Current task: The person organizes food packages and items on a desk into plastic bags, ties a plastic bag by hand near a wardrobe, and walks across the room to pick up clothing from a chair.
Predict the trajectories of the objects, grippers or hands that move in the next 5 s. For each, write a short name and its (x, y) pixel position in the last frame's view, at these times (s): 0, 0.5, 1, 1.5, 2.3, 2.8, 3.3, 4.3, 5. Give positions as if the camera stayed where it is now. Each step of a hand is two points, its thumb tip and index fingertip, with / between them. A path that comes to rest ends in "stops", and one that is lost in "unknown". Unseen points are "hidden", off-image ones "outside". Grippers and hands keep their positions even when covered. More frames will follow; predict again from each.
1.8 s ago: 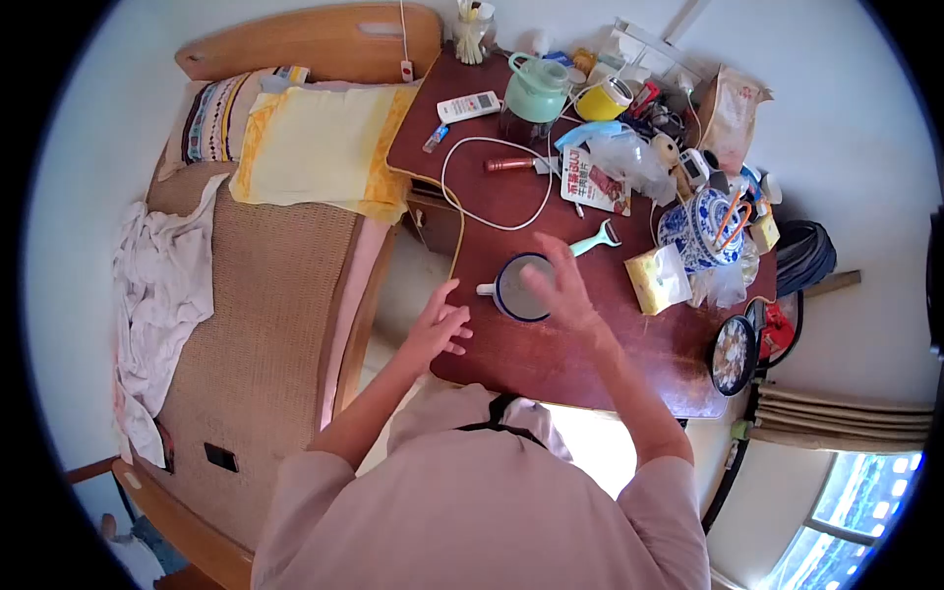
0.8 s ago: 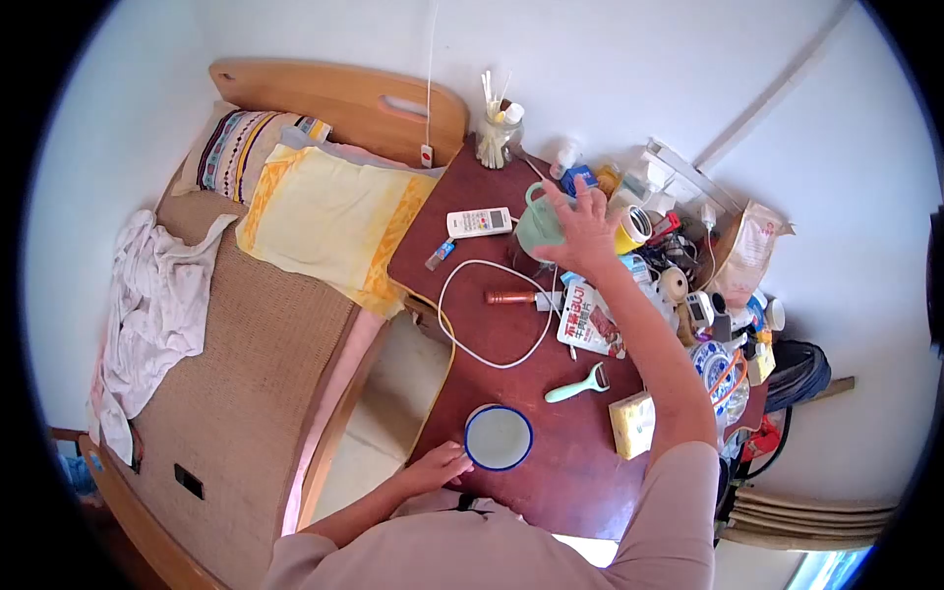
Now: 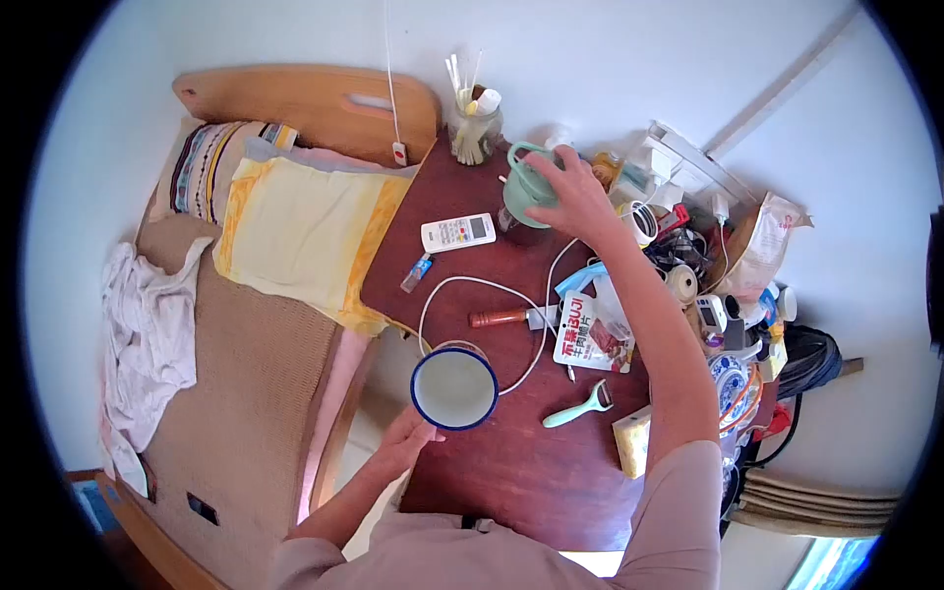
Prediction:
white enamel mug with blue rim: (454, 386) (425, 279) (462, 165) (466, 172) stops
glass pitcher with mint green top: (531, 192) (522, 157) stops
clear plastic carrier bag: (648, 314) (648, 314) (648, 314) (648, 314) (600, 408) (527, 464) (534, 448) (509, 510) (564, 503)
left hand: (433, 422)/(441, 402) (398, 316)/(413, 327) (449, 188)/(452, 202) (453, 201)/(447, 201) (518, 436)/(520, 431) (527, 457)/(545, 456) (519, 462)/(532, 449) (486, 514)/(485, 479) (497, 565)/(522, 550)
right hand: (537, 212)/(531, 159) (523, 165)/(532, 118) (550, 177)/(563, 129) (650, 259)/(654, 244) (602, 441)/(595, 427) (545, 529)/(530, 517) (572, 467)/(572, 446) (533, 456)/(540, 443) (597, 463)/(598, 458)

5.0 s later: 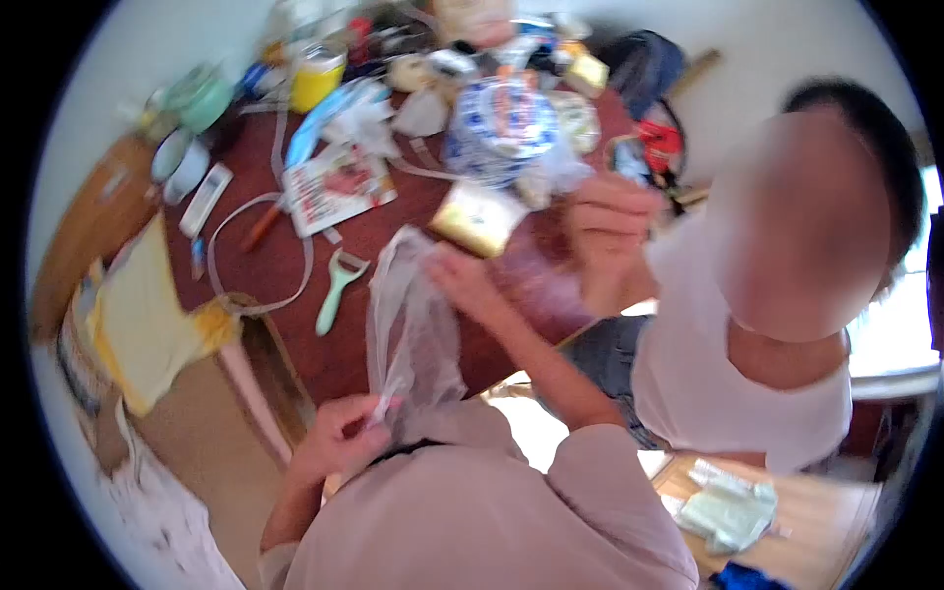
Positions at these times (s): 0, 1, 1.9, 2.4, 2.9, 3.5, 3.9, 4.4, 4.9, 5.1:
clear plastic carrier bag: (413, 327) (431, 331) (429, 348) (406, 322) (412, 321) (407, 345) (419, 333) (376, 347) (368, 326) (368, 320)
red and white snack packet: (339, 189) (339, 189) (339, 189) (324, 189) (355, 170) (436, 323) (433, 313) (374, 361) (356, 351) (359, 342)
crumpled white tissue: (401, 118) (401, 118) (401, 118) (401, 118) (401, 118) (401, 118) (401, 118) (401, 118) (391, 137) (368, 181)
left hand: (383, 436)/(392, 403) (394, 357)/(387, 316) (347, 393)/(367, 391) (385, 387)/(380, 391) (349, 342)/(362, 331) (339, 334)/(355, 301) (357, 356)/(364, 314) (320, 356)/(324, 316) (309, 338)/(314, 305) (306, 329)/(312, 295)
right hand: (428, 267)/(427, 263) (487, 350)/(481, 321) (482, 263)/(457, 245) (339, 223)/(305, 170) (373, 182)/(361, 162) (448, 336)/(427, 307) (441, 320)/(430, 299) (360, 259)/(357, 273) (385, 134)/(387, 120) (371, 174)/(373, 164)

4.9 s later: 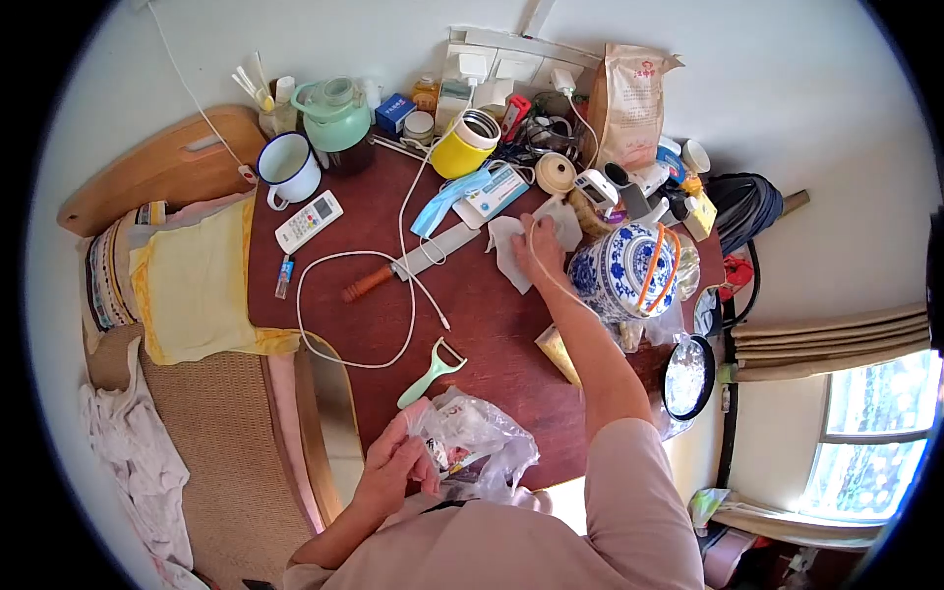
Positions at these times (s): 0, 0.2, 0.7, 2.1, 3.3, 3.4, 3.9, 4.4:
clear plastic carrier bag: (475, 444) (476, 438) (464, 451) (487, 422) (462, 435) (455, 426) (444, 400) (446, 409)
crumpled white tissue: (524, 243) (492, 284) (516, 349) hidden hidden hidden hidden hidden
blue face mask: (447, 201) (447, 201) (447, 201) (435, 213) (451, 404) (447, 417) stops
blue and white medicine box: (493, 195) (493, 195) (493, 195) (493, 195) (493, 195) (493, 195) (491, 210) (507, 233)
left hand: (419, 444)/(425, 408) (417, 434)/(425, 398) (416, 431)/(423, 400) (420, 432)/(420, 432) (415, 460)/(438, 434) (403, 457)/(426, 432) (396, 436)/(413, 412) (404, 441)/(416, 410)
right hand: (519, 239)/(524, 223) (498, 278)/(502, 269) (545, 340)/(547, 335) (451, 205)/(435, 190) (446, 421)/(443, 408) (452, 427)/(446, 414) (509, 208)/(479, 185) (497, 271)/(495, 199)

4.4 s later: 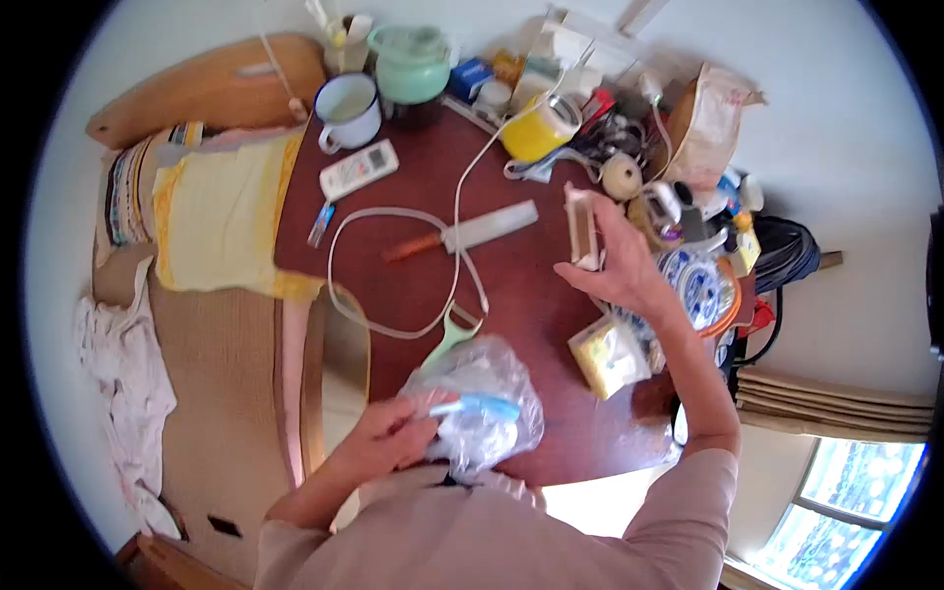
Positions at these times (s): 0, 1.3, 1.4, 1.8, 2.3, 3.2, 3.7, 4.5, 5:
clear plastic carrier bag: (482, 403) (491, 489) (502, 505) (521, 552) (535, 559) (512, 527) (513, 479) (532, 499) (520, 513)
red and white snack packet: hidden (531, 489) (533, 509) hidden hidden hidden hidden hidden hidden
blue face mask: (479, 407) (630, 534) (633, 566) outside outside (511, 576) (513, 507) (540, 527) (526, 549)
blue and white medicine box: (583, 230) (468, 460) (473, 475) (491, 523) (491, 509) (492, 487) (497, 449) (508, 461) (498, 471)
yellow tissue pack: (609, 355) (609, 355) (609, 355) (609, 355) (609, 355) (548, 365) (476, 131) (461, 144) (461, 144)
blue and white porcelain teapot: (687, 295) (687, 295) (687, 295) (687, 295) (687, 295) (687, 295) (687, 295) (674, 296) (668, 292)
left hand: (431, 429)/(449, 397) (379, 492)/(421, 483) (369, 499)/(406, 493) (377, 552)/(405, 550) (453, 563)/(485, 545) (445, 574)/(470, 570) (420, 530)/(447, 526) (460, 554)/(481, 548) (430, 556)/(451, 555)
right hand: (566, 268)/(582, 193) (574, 485)/(564, 461) (575, 515)/(567, 498) (589, 567)/(597, 566) (596, 564)/(601, 559) (545, 401)/(577, 359) (464, 165)/(514, 125) (725, 298)/(729, 307) (727, 261)/(732, 273)

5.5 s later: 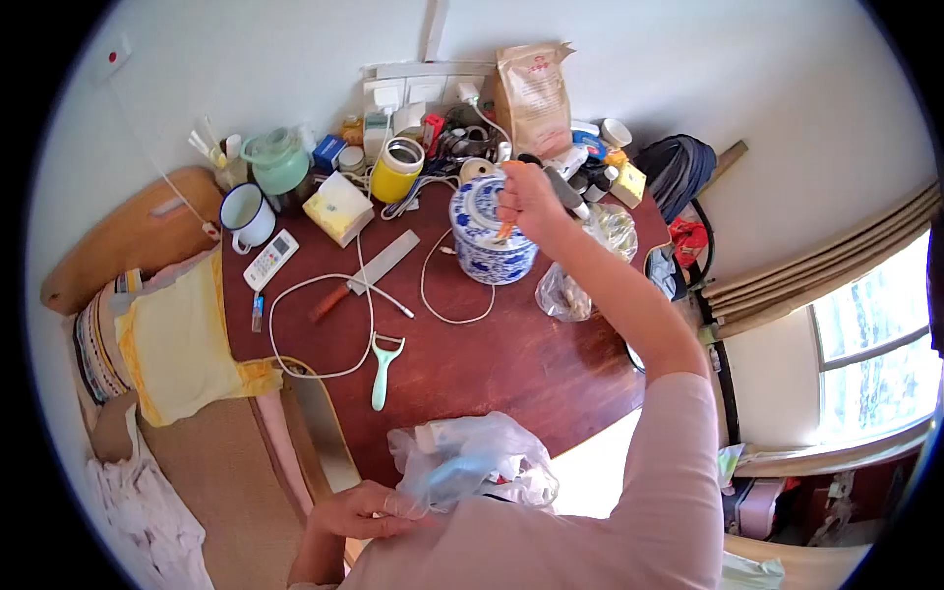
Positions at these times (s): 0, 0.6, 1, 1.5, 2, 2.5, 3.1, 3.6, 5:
clear plastic carrier bag: (472, 462) (468, 452) (465, 456) (468, 453) (488, 453) (508, 483) (622, 396) (629, 384) (611, 369)
blue face mask: (457, 472) (453, 463) (452, 467) (460, 466) (477, 463) (485, 489) (613, 406) (619, 384) (601, 367)
blue and white porcelain teapot: (493, 230) (457, 185) (490, 207) (473, 213) (447, 194) stops
clear bag of green fruit: (609, 236) (609, 236) (609, 236) (609, 236) (609, 236) (609, 236) (618, 232) (625, 212) (517, 220)
left hand: (407, 525)/(424, 518) (408, 514)/(426, 506) (410, 520)/(432, 510) (414, 517)/(437, 506) (416, 518)/(435, 509) (432, 534)/(444, 518) (617, 475)/(598, 449) (610, 441)/(596, 416) (584, 427)/(577, 383)
right hand: (502, 164)/(519, 175) (478, 135)/(492, 139) (503, 153)/(512, 154) (491, 169)/(494, 171) (464, 142)/(467, 146) (676, 217)/(672, 199) (597, 255)/(584, 248) (631, 196)/(625, 189) (577, 231)/(580, 214)

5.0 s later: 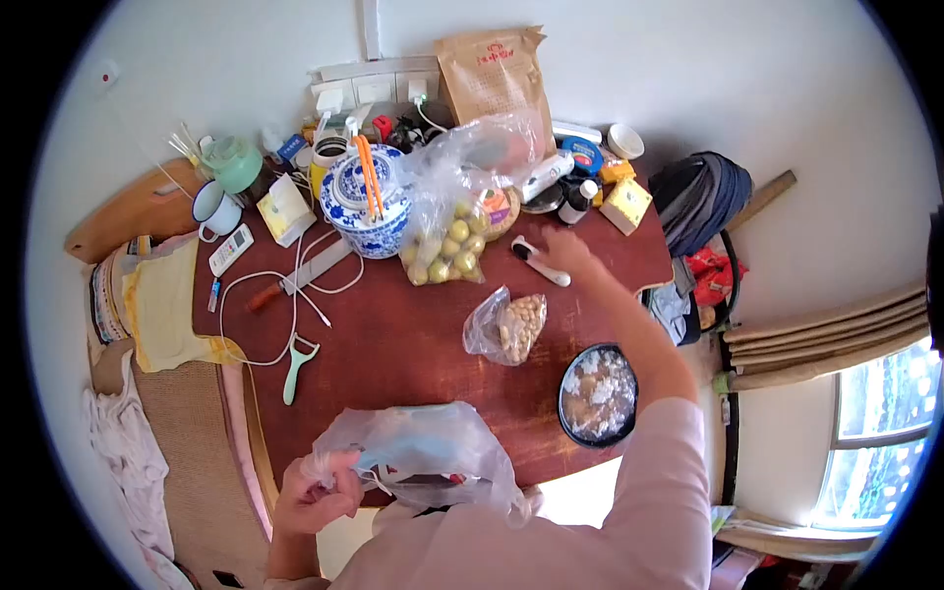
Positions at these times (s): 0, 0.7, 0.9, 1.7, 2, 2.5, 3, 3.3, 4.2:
clear plastic carrier bag: (420, 456) (432, 421) (413, 423) (423, 427) (428, 431) (444, 427) (438, 410) (442, 412) (407, 424)
blue face mask: (406, 450) (419, 424) (401, 425) (414, 422) (417, 428) (436, 423) (429, 408) (434, 406) (405, 421)
clear bag of green fruit: (447, 236) (447, 236) (447, 236) (451, 241) (451, 246) (451, 246) (451, 246) (450, 255) (468, 241)
white-handled gray tool: (541, 263) (485, 173) (489, 181) (502, 211) (508, 223) stops
small clear bag of peanuts: (507, 326) (507, 326) (507, 326) (507, 326) (493, 329) (535, 253) (532, 207) (530, 183) (530, 183)
left hand: (351, 504)/(354, 458) (368, 483)/(371, 426) (353, 485)/(352, 431) (362, 500)/(368, 439) (362, 494)/(366, 433) (374, 486)/(380, 422) (373, 468)/(380, 405) (395, 469)/(408, 409) (369, 493)/(377, 433)
right hand: (531, 257)/(541, 236) (489, 173)/(487, 161) (476, 194)/(479, 170) (453, 210)/(456, 186) (508, 366)/(481, 310) (531, 238)/(534, 227) (505, 187)/(508, 158) (434, 221)/(461, 154) (491, 155)/(488, 154)

